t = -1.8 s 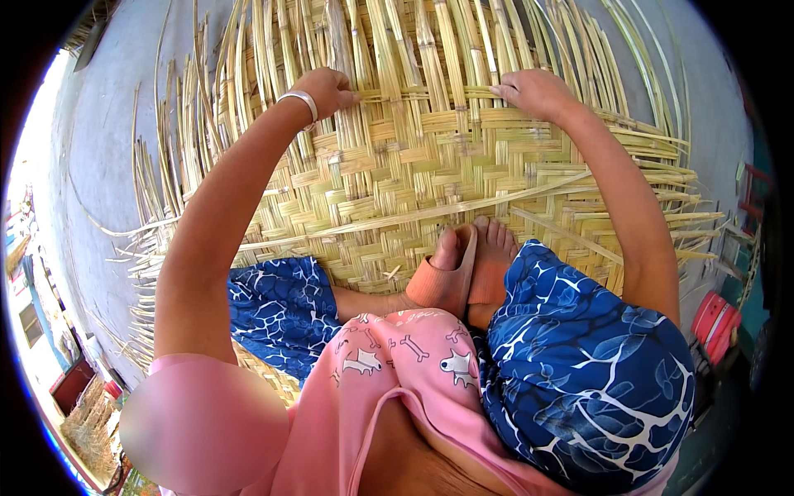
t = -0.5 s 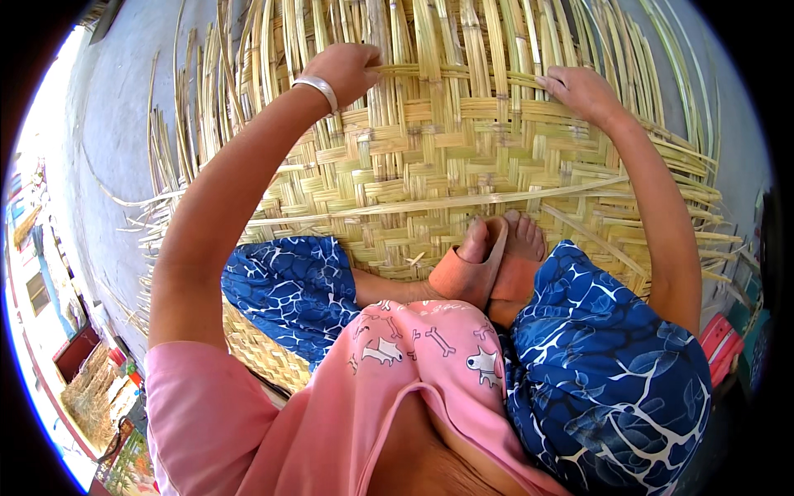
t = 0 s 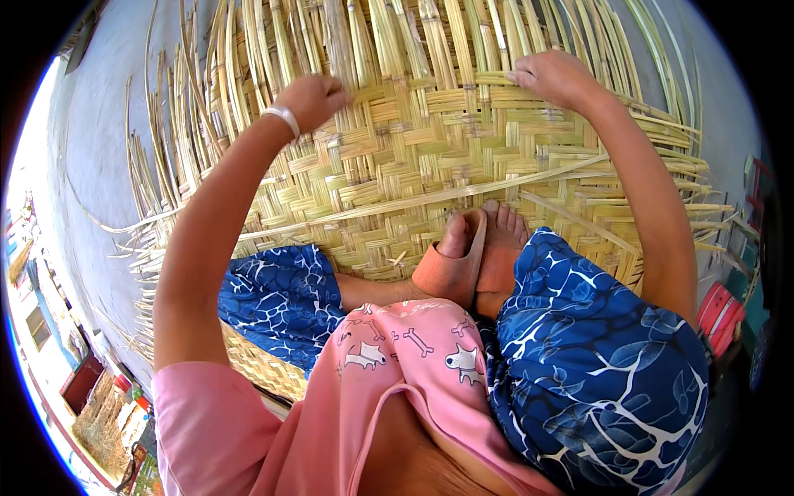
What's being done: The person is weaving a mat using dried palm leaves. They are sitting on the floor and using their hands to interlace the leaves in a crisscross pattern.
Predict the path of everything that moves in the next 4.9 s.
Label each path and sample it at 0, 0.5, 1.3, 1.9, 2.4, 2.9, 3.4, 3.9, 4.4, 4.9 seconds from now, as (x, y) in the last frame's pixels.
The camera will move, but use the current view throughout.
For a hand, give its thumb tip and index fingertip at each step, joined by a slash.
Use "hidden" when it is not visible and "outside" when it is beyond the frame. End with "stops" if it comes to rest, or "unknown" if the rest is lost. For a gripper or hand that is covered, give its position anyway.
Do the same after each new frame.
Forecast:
yellow-green palm leaf strip: (428, 82) (455, 85) (449, 96) (517, 85) (549, 83) (559, 80) (555, 81) (547, 89) (354, 107) (354, 107)
left hand: (351, 96)/(330, 107) (397, 113)/(391, 78) (421, 123)/(414, 88) (441, 102)/(446, 82) (510, 85)/(497, 77) (527, 71)/(508, 69) (518, 78)/(512, 70) (511, 84)/(511, 78) (498, 120)/(512, 93) (333, 63)/(312, 54)
right hand: (513, 72)/(532, 79) (508, 74)/(530, 78) (485, 84)/(503, 86) (541, 83)/(548, 85) (543, 52)/(539, 43) (535, 41)/(530, 33) (550, 60)/(541, 49) (551, 80)/(544, 65) (549, 108)/(542, 81) (448, 112)/(429, 94)

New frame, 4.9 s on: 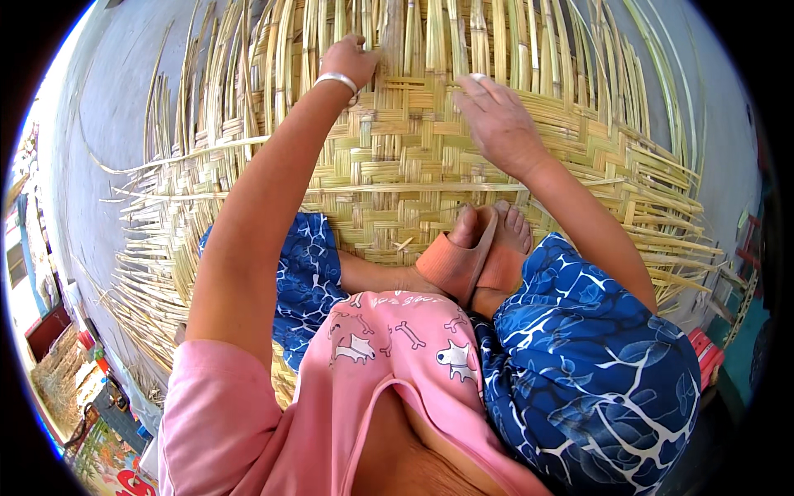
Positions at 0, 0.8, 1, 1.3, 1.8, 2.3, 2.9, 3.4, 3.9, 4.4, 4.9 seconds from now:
long pale palm leaf strip: (341, 188) (341, 188) (341, 188) (341, 188) (341, 188) (341, 188) (262, 148) (267, 193) (252, 180) (207, 175) (276, 142)
left hand: (380, 51)/(360, 39) (407, 44)/(396, 46) (387, 48)/(386, 49) (396, 63)/(382, 57) (398, 79)/(404, 56) (400, 108)/(410, 85) (263, 160)/(266, 137) (390, 174)/(375, 161) (195, 216)/(178, 222) (140, 225)/(139, 219) (302, 134)/(305, 128)
right hand: (479, 113)/(465, 94) (432, 119)/(419, 93) (431, 120)/(419, 93) (432, 120)/(419, 93) (452, 119)/(447, 90) (449, 134)/(450, 101) (459, 139)/(454, 113) (420, 167)/(415, 153) (479, 134)/(482, 136) (440, 148)/(446, 149) (390, 122)/(384, 111)

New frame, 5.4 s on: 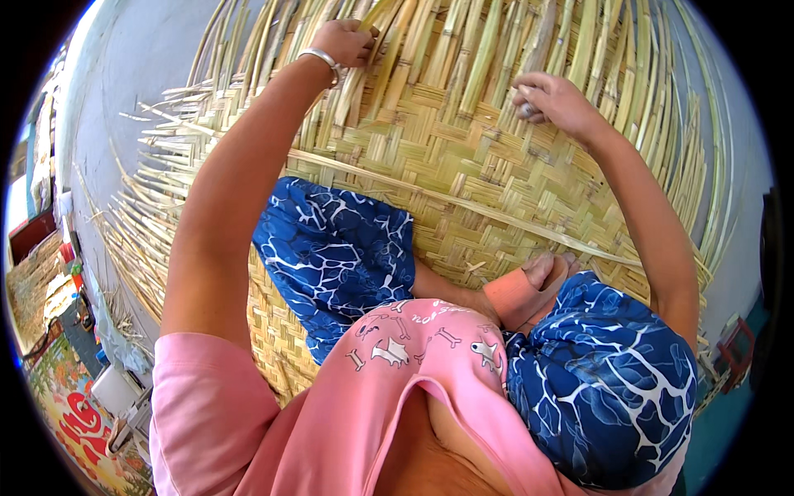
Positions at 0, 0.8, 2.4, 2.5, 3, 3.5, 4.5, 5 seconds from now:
long pale palm leaf strip: (360, 31) (355, 57) (374, 73) (367, 77) (401, 41) (411, 48) (375, 61) (385, 64)
narrow brown palm leaf strip: (351, 81) (377, 45) (400, 37) (394, 37) (397, 17) (383, 12) (394, 31) (407, 38)
golden palm leaf strips: (387, 62) (407, 39) (400, 49) (396, 50) (419, 32) (412, 25) (403, 50) (398, 53)
wide grayish palm leaf strips: (536, 52) (527, 77) (543, 67) (547, 66) (564, 43) (576, 48) (547, 48) (546, 59)
light green palm leaf strip: (480, 60) (480, 60) (480, 60) (480, 60) (491, 45) (498, 47) (480, 49) (486, 56)
left hand: (371, 30)/(376, 33) (383, 13)/(395, 23) (397, 30)/(413, 38) (399, 28)/(414, 39) (431, 43)/(425, 49) (408, 67)/(414, 59) (417, 36)/(424, 41) (413, 28)/(432, 35)
right hand: (523, 86)/(516, 83) (517, 31)/(517, 29) (518, 32)/(508, 30) (518, 31)/(504, 25) (512, 29)/(486, 35) (565, 19)/(528, 13) outside/(457, 3) (480, 4)/(464, 6)

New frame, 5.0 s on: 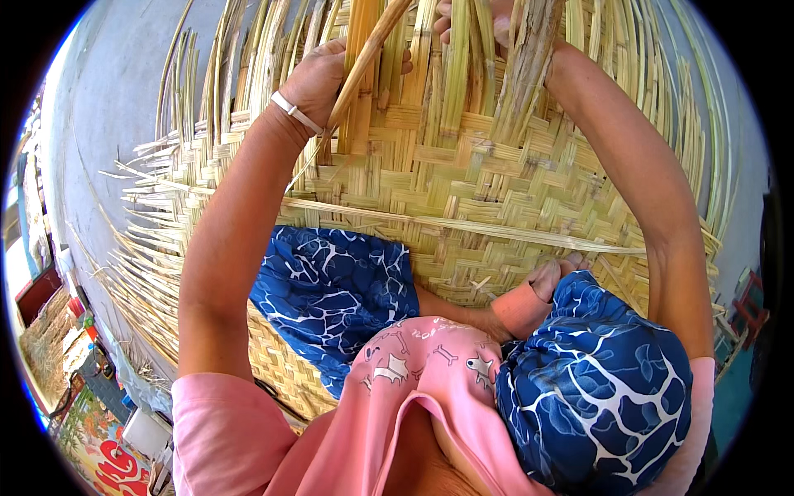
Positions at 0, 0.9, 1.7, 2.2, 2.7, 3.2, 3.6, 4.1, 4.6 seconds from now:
long pale palm leaf strip: (341, 105) (346, 74) (348, 103) (273, 114) stops
narrow brown palm leaf strip: (366, 56) (319, 47) (331, 59) (298, 79) (362, 61) (393, 65) (412, 67) (405, 70) (370, 91)
golden palm leaf strips: (360, 74) (364, 57) (376, 66) (372, 79) (369, 79) (382, 80) (386, 78) (384, 80) (407, 86)
left hand: (370, 45)/(393, 46) (357, 74)/(356, 72) (345, 99)/(340, 104) (355, 89)/(358, 77) (415, 49)/(407, 54) (438, 58)/(428, 59) (434, 61)/(421, 62) (430, 57)/(408, 64) (352, 76)/(312, 43)
right hand: (440, 3)/(423, 6) (540, 41)/(537, 34) (519, 117)/(525, 124) (523, 129)/(532, 119) (440, 121)/(462, 122) (441, 123)/(458, 122) (440, 126)/(456, 122) (439, 120)/(457, 122) (554, 114)/(551, 101)

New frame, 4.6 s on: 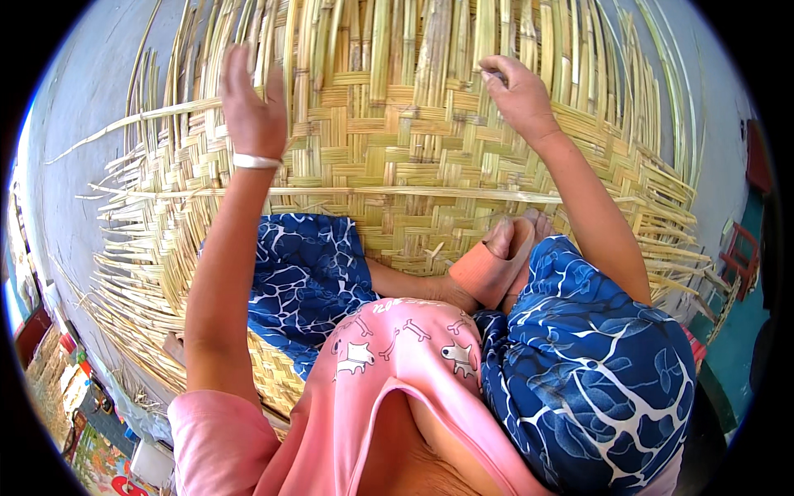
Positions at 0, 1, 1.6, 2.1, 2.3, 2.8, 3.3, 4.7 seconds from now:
long pale palm leaf strip: (213, 104) (213, 104) (161, 128) (139, 137) (115, 151) (40, 214) hidden (73, 300)
left hand: (285, 66)/(249, 43) (326, 116)/(318, 97) (197, 97)/(196, 101) (148, 117)/(154, 114) (109, 144)/(113, 141) (26, 206)/(29, 197) (70, 101)/(94, 68) unknown
right hand: (487, 75)/(484, 64) (473, 120)/(457, 95) (482, 127)/(463, 97) (491, 128)/(470, 94) (493, 128)/(472, 93) (509, 124)/(494, 86) unknown

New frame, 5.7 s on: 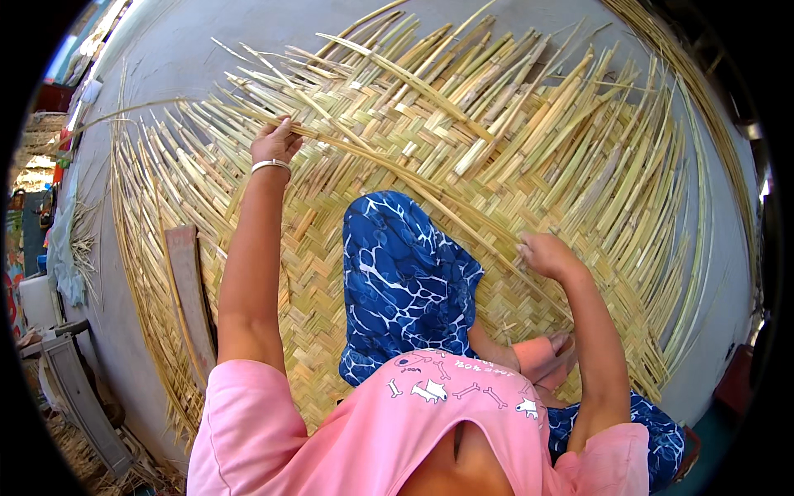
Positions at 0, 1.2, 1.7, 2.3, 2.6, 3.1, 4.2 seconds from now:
long pale palm leaf strip: (366, 154) (438, 170) stops
left hand: (288, 119)/(289, 116) (482, 93)/(471, 83) (491, 102)/(475, 95) (448, 91)/(451, 85) (433, 101)/(433, 95) (454, 154)/(443, 147) (461, 162)/(443, 151)
right hand: (518, 245)/(526, 244) (487, 126)/(488, 131) (489, 128)/(489, 132) (478, 128)/(478, 126) (480, 141)/(475, 135) (494, 121)/(489, 113) (503, 101)/(504, 102)

